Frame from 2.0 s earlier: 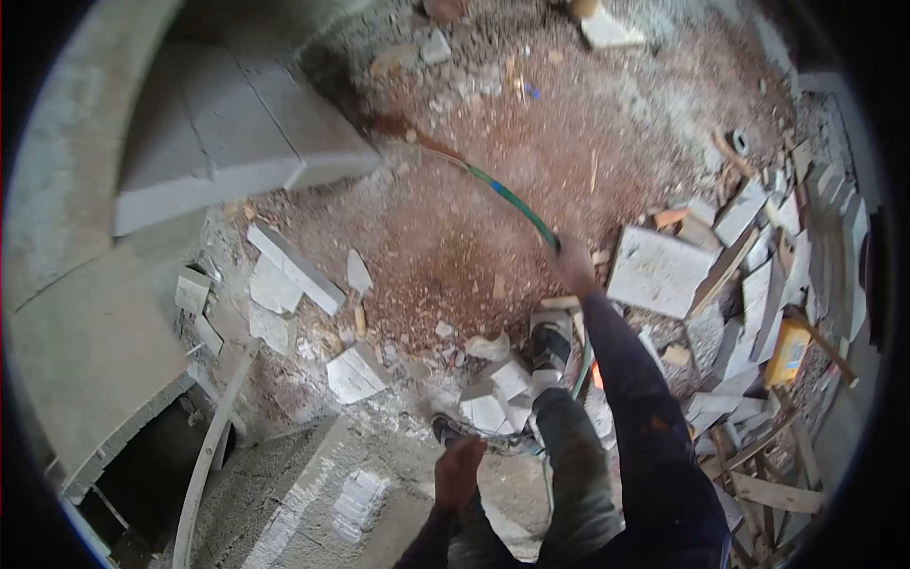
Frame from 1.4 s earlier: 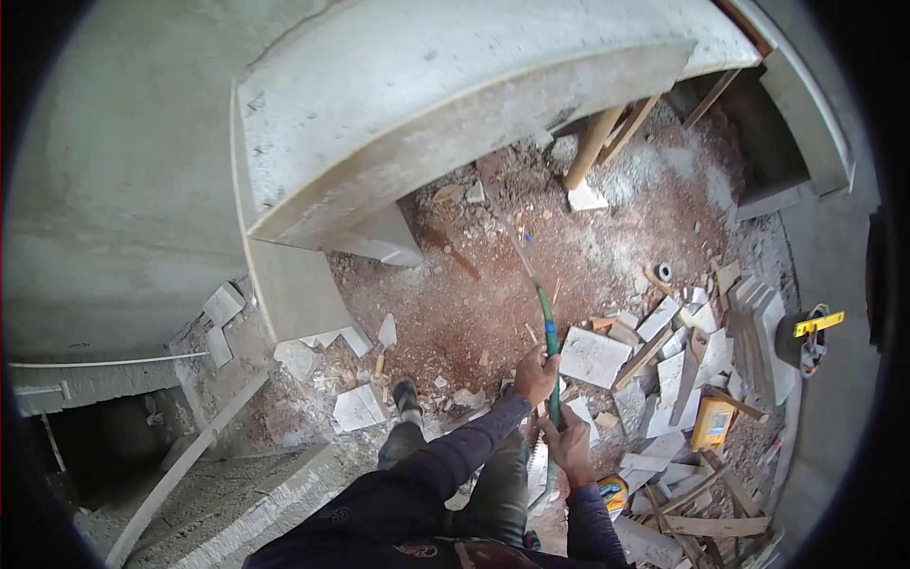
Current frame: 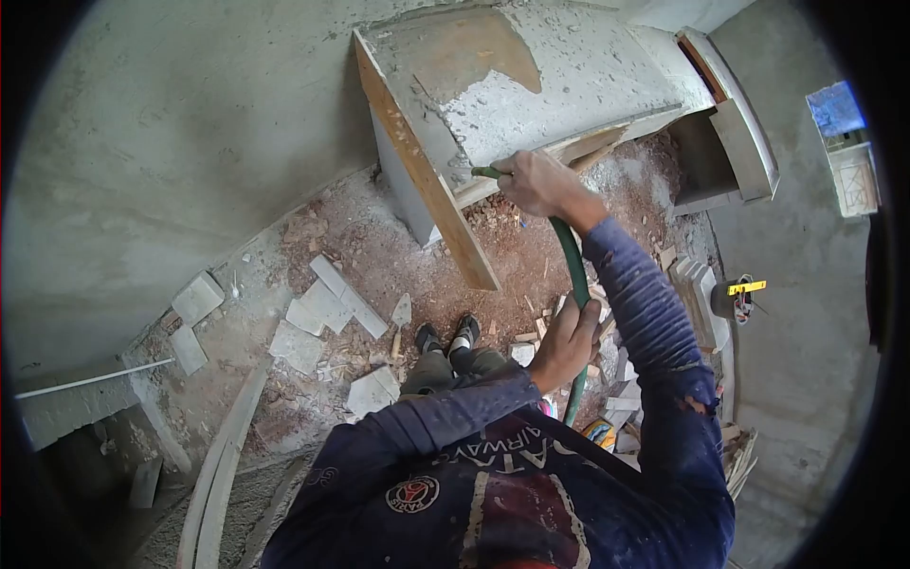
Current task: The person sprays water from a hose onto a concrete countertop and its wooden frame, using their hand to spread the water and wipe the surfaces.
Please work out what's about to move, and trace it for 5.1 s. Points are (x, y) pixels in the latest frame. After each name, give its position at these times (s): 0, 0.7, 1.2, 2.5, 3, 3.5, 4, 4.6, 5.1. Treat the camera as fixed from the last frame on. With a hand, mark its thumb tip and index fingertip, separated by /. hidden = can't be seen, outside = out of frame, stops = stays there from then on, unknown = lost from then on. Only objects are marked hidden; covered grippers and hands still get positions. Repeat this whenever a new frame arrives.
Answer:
green garden hose: (573, 259) (583, 214) (562, 229) (523, 275) (523, 282) (518, 281) (510, 276) (505, 279) (479, 276)
left hand: (595, 302)/(598, 313) (604, 244)/(609, 262) (580, 263)/(584, 282) (549, 324)/(552, 335) (548, 326)/(551, 338) (544, 326)/(547, 337) (535, 322)/(538, 333) (527, 325)/(532, 336) unknown
right hand: (510, 179)/(508, 181) (517, 158)/(522, 155) (502, 153)/(509, 157) (484, 172)/(473, 159) (485, 172)/(473, 158) (482, 169)/(473, 153) (478, 162)/(471, 146) (478, 163)/(471, 148) (470, 169)/(465, 151)

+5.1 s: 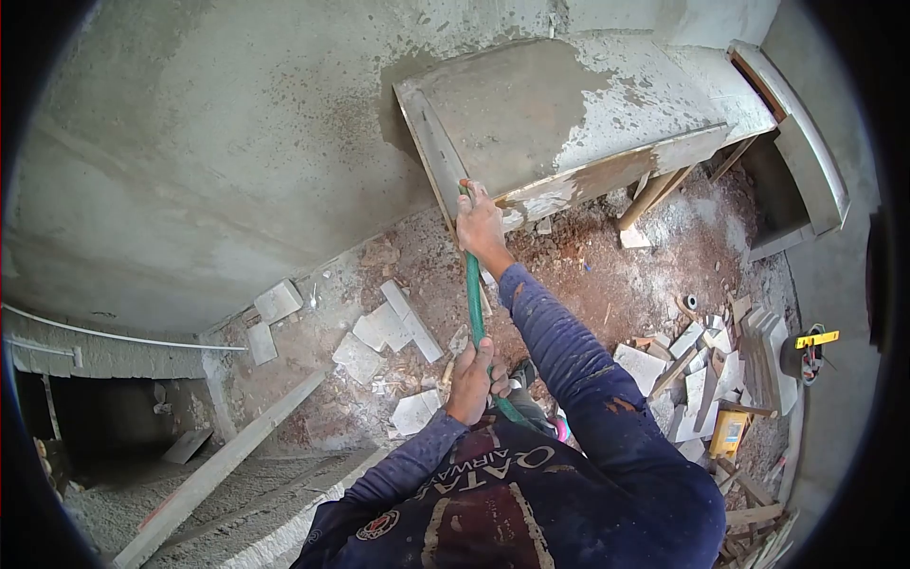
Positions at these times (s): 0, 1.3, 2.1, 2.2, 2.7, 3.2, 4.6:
green garden hose: (473, 294) (467, 291) (423, 278) (412, 277) (392, 276) (388, 279) (375, 270)
right hand: (464, 198)/(464, 184) (461, 194)/(463, 180) (433, 185)/(438, 172) (425, 183)/(432, 170) (417, 185)/(427, 171) (411, 184)/(419, 170) (407, 180)/(417, 168)

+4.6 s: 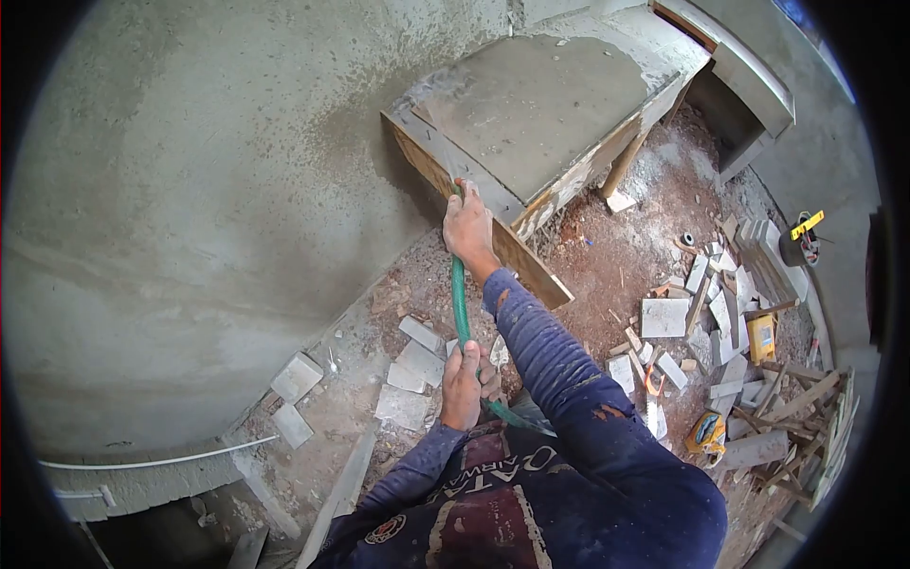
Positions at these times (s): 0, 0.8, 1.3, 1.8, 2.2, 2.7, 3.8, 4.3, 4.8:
green garden hose: (459, 300) (443, 287) (481, 298) (527, 287) (532, 194) (477, 210) (403, 258) (419, 273) (399, 233)
left hand: (468, 341)/(484, 353) (441, 327)/(456, 343) (474, 335)/(486, 353) (523, 325)/(533, 346) (520, 213)/(533, 243) (449, 229)/(450, 251) (370, 284)/(363, 307) (381, 285)/(378, 312) (377, 259)/(377, 287)
right hand: (456, 198)/(459, 185) (458, 187)/(466, 171) (504, 208)/(513, 197) (530, 197)/(532, 192) (540, 125)/(544, 121) (527, 152)/(537, 146) (472, 194)/(488, 193) (499, 224)/(514, 226) (446, 164)/(459, 160)

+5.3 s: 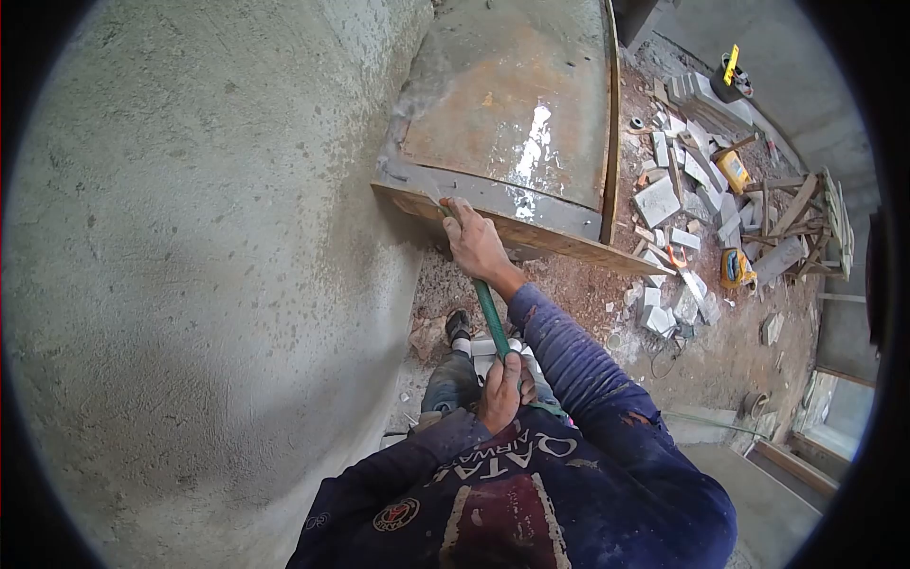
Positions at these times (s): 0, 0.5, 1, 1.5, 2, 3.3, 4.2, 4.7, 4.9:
green garden hose: (492, 317) (496, 310) (499, 302) (510, 299) (502, 307) (506, 287) (506, 291) (538, 284) (551, 283)
left hand: (512, 351)/(524, 368) (510, 345)/(525, 361) (510, 340)/(523, 351) (520, 336)/(530, 352) (516, 340)/(527, 358) (514, 322)/(525, 337) (513, 327)/(524, 343) (538, 319)/(542, 337) (547, 316)/(550, 334)
right hand: (450, 220)/(448, 203) (467, 205)/(466, 186) (480, 193)/(482, 173) (498, 190)/(502, 167) (479, 203)/(478, 185) (502, 174)/(508, 153) (507, 188)/(512, 169) (563, 187)/(570, 172) (585, 191)/(593, 178)

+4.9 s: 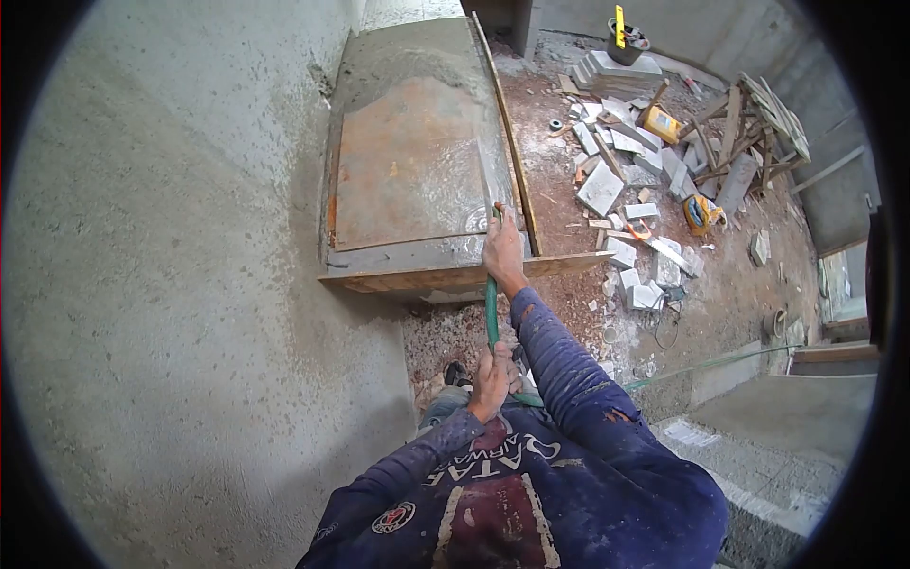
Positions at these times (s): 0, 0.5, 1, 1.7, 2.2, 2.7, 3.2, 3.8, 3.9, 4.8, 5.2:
green garden hose: (492, 312) (495, 300) (510, 254) (496, 240) (465, 247) (436, 263) (416, 274) (410, 280) (413, 281) (421, 267) (420, 256)
left hand: (497, 342)/(510, 356) (499, 330)/(509, 345) (518, 282)/(527, 298) (505, 266)/(515, 284) (475, 276)/(489, 291) (449, 288)/(466, 302) (429, 301)/(449, 315) (427, 305)/(445, 319) (432, 305)/(449, 320) (438, 291)/(452, 307) (436, 281)/(453, 296)
right hand: (494, 218)/(499, 203) (508, 206)/(514, 192) (513, 165)/(518, 152) (489, 155)/(491, 143) (447, 163)/(448, 151) (413, 182)/(414, 171) (391, 196)/(391, 182) (378, 209)/(375, 197) (375, 213)/(372, 201) (389, 190)/(390, 176) (392, 177)/(393, 162)

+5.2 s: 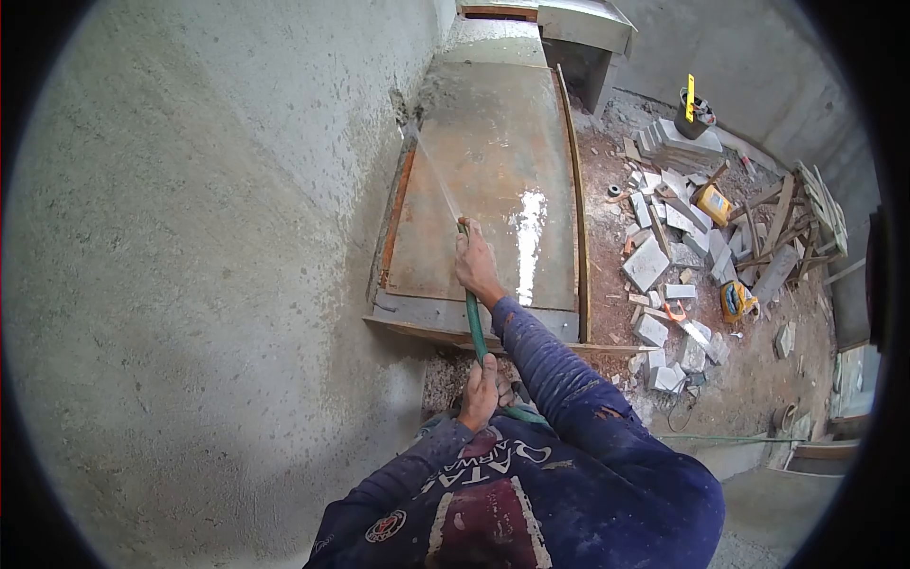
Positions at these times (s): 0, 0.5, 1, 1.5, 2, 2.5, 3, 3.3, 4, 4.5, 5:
green garden hose: (475, 324) (481, 315) (484, 313) (488, 311) (489, 315) (489, 325) (504, 343) (514, 343) (494, 327) stops
left hand: (487, 354)/(499, 370) (491, 344)/(505, 358) (497, 342)/(508, 357) (498, 340)/(508, 356) (502, 343)/(513, 357) (507, 351)/(514, 369) (527, 370)/(539, 386) (531, 375)/(538, 390) (504, 358)/(508, 373) stops
right hand: (461, 236)/(464, 220) (469, 228)/(472, 209) (474, 222)/(478, 205) (478, 217)/(484, 201) (472, 224)/(474, 208) (452, 246)/(447, 234) (432, 294)/(423, 288) (467, 270)/(460, 260) (485, 238)/(488, 222) (486, 235)/(490, 219) (497, 236)/(502, 221)

